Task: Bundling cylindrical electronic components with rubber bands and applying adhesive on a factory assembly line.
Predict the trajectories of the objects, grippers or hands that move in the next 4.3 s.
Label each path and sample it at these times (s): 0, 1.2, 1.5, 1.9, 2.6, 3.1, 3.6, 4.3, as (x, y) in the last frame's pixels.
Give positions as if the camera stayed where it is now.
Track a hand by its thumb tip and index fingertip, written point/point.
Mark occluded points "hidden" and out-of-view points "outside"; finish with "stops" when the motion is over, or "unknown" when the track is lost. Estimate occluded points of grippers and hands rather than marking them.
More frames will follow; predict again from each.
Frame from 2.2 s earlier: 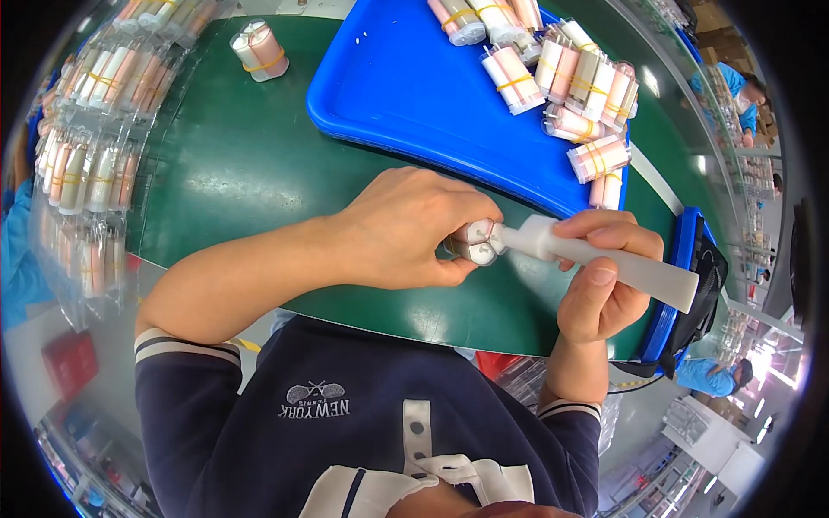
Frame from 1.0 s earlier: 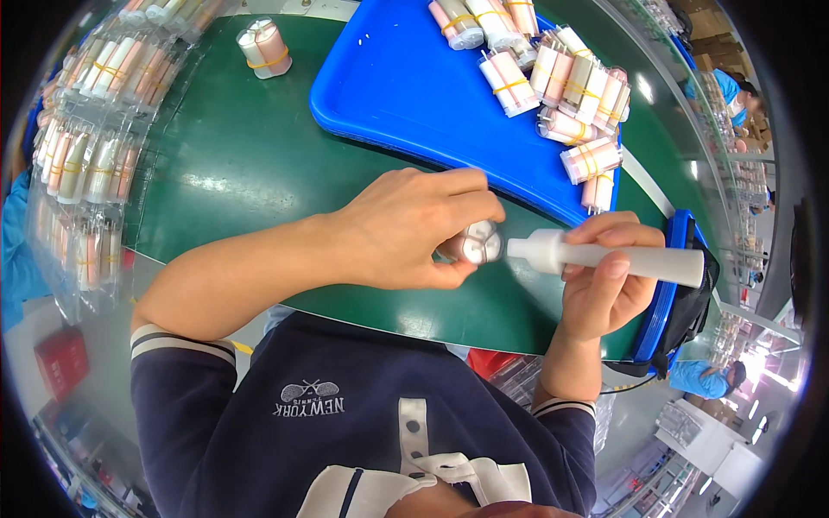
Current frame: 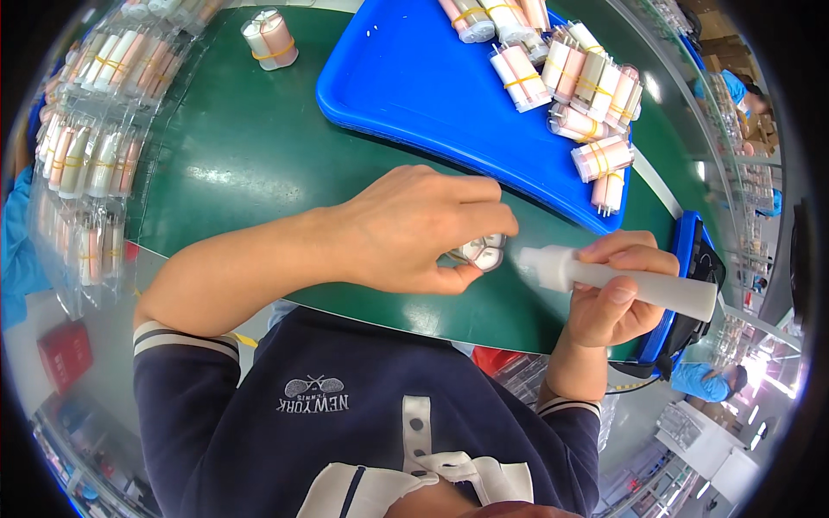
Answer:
white tube-shaped applicator: (615, 281) (584, 244) (513, 250) (575, 250) (555, 242) (551, 237) (553, 245) (562, 242)
rubber-banded bundle of cylinders: (481, 250) (483, 212) (493, 200) (522, 207) (517, 188) (507, 198) outside outside
left hand: (475, 268)/(504, 225) (508, 187)/(502, 169) (504, 212)/(527, 161) (492, 233)/(505, 211) (497, 186)/(505, 152) (504, 157)/(493, 170) outside outside
right hand: (617, 287)/(617, 260) (583, 232)/(572, 218) (537, 215)/(496, 216) (518, 242)/(574, 188) (513, 240)/(540, 198) (533, 227)/(534, 203) (568, 214)/(538, 209) (577, 210)/(552, 207)

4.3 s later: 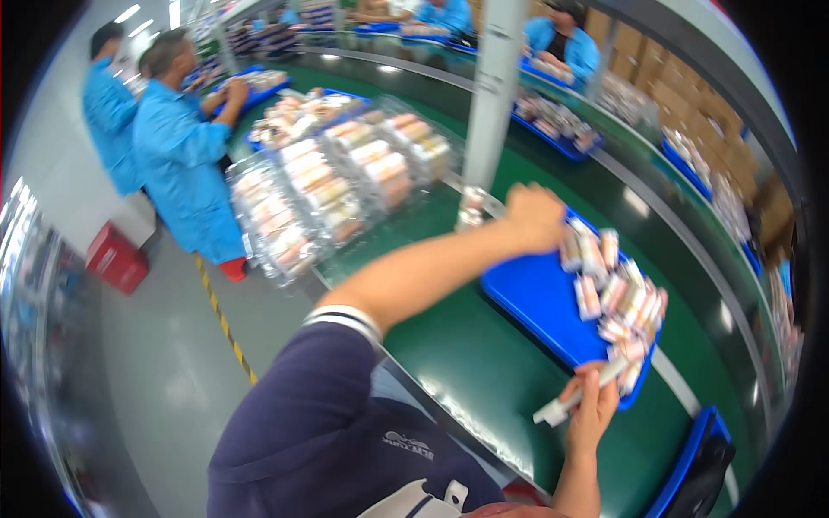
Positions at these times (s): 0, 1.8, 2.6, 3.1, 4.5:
white tube-shaped applicator: (582, 391) (603, 391) (602, 393) (600, 388) (593, 392)
rubber-banded bundle of cylinders: (570, 249) (536, 384) (539, 383) (535, 376) (532, 383)
left hand: (558, 230)/(543, 213) (523, 393)/(548, 370) (521, 391)/(553, 364) (531, 395)/(547, 364) (525, 396)/(535, 371)
right hand: (593, 369)/(580, 371) (594, 383)/(599, 383) (594, 389)/(606, 385) (593, 386)/(602, 380) (579, 388)/(594, 385)

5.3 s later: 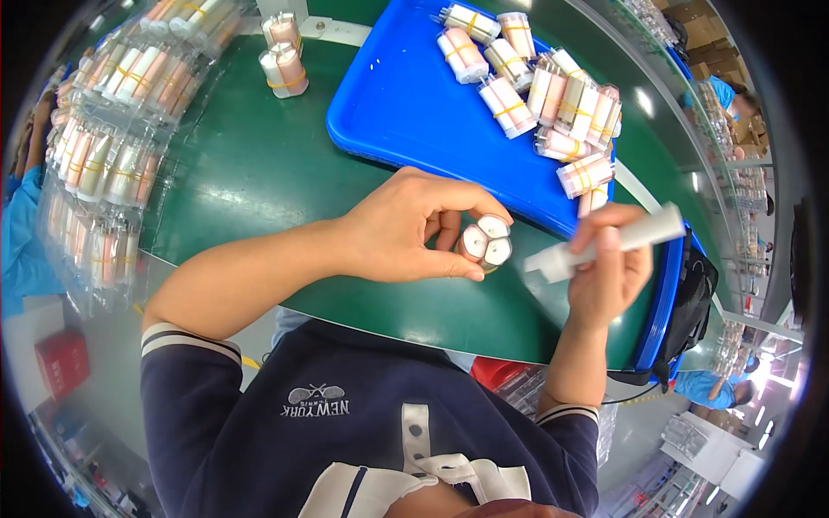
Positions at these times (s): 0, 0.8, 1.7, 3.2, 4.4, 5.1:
white tube-shaped applicator: (604, 245) (516, 249) (555, 246) (617, 224) (583, 263) (602, 250)
rubber-banded bundle of cylinders: (484, 243) (494, 216) (359, 16) (232, 77) stops
rubber-banded bundle of cylinders: (508, 106) (508, 106) (508, 106) (470, 229) (478, 247) (470, 241)
left hand: (474, 277)/(499, 229) (481, 249)/(509, 170) (359, 36)/outside (477, 244)/(503, 192) (469, 263)/(501, 233) (462, 255)/(501, 200)
right hand: (607, 228)/(599, 221) (533, 221)/(495, 219) (513, 232)/(545, 199) (619, 208)/(625, 191) (555, 252)/(579, 244) (595, 238)/(613, 226)

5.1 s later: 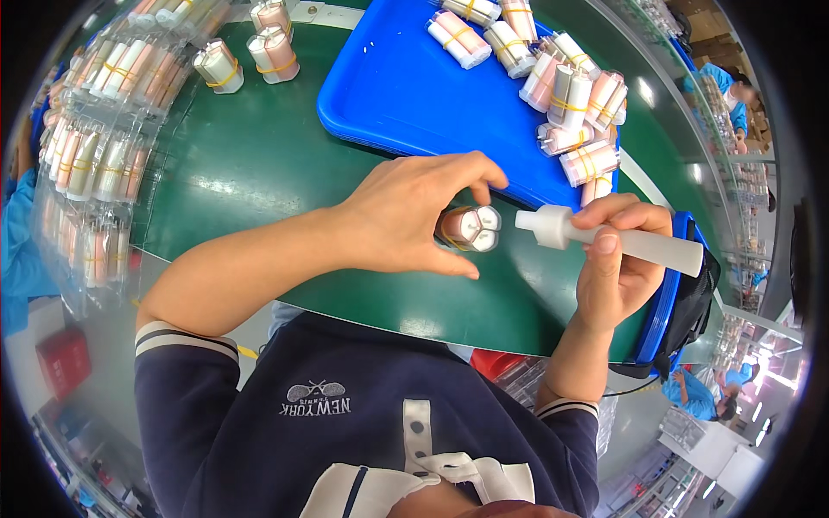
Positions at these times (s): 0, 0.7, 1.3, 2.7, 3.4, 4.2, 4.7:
white tube-shaped applicator: (609, 241) (581, 254) (595, 242) (556, 248) (553, 241) (541, 247) (678, 313)
rubber-banded bundle of cylinders: (470, 229) (474, 230) (475, 232) (494, 206) (527, 206) (538, 225) (542, 222)
left hand: (461, 244)/(503, 187) (458, 249)/(488, 220) (463, 255)/(483, 215) (487, 226)/(513, 157) (520, 141)/(491, 182) (503, 217)/(514, 177) (518, 187)/(516, 168)
right hand: (601, 228)/(621, 216) (541, 236)/(569, 229) (576, 233)/(596, 222) (494, 262)/(526, 209) (563, 201)/(525, 241) (561, 207)/(516, 229) (686, 281)/(704, 259)

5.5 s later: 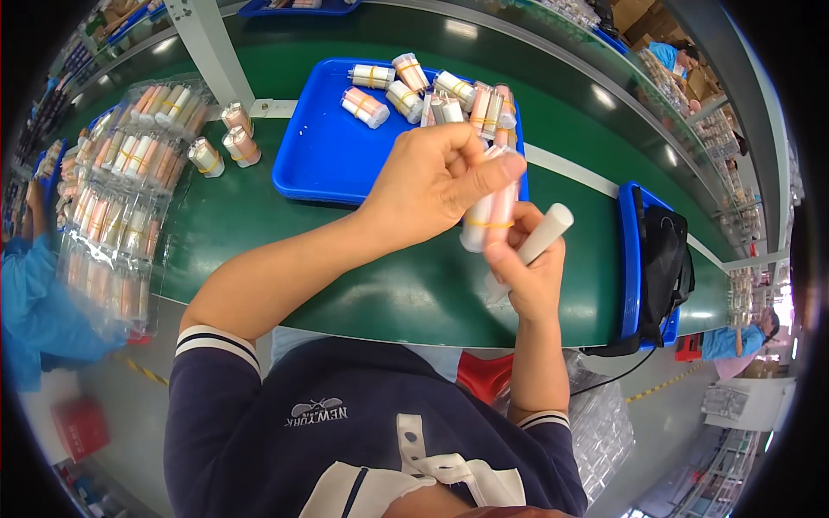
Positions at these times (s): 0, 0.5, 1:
white tube-shaped applicator: (528, 253) (559, 145) (584, 119)
rubber-banded bundle of cylinders: (491, 203) (541, 107) (582, 104)
left hand: (503, 160)/(485, 175) (481, 273)/(490, 256) (482, 272)/(493, 254)
right hand: (486, 243)/(492, 211) (535, 120)/(540, 116) (577, 110)/(578, 112)

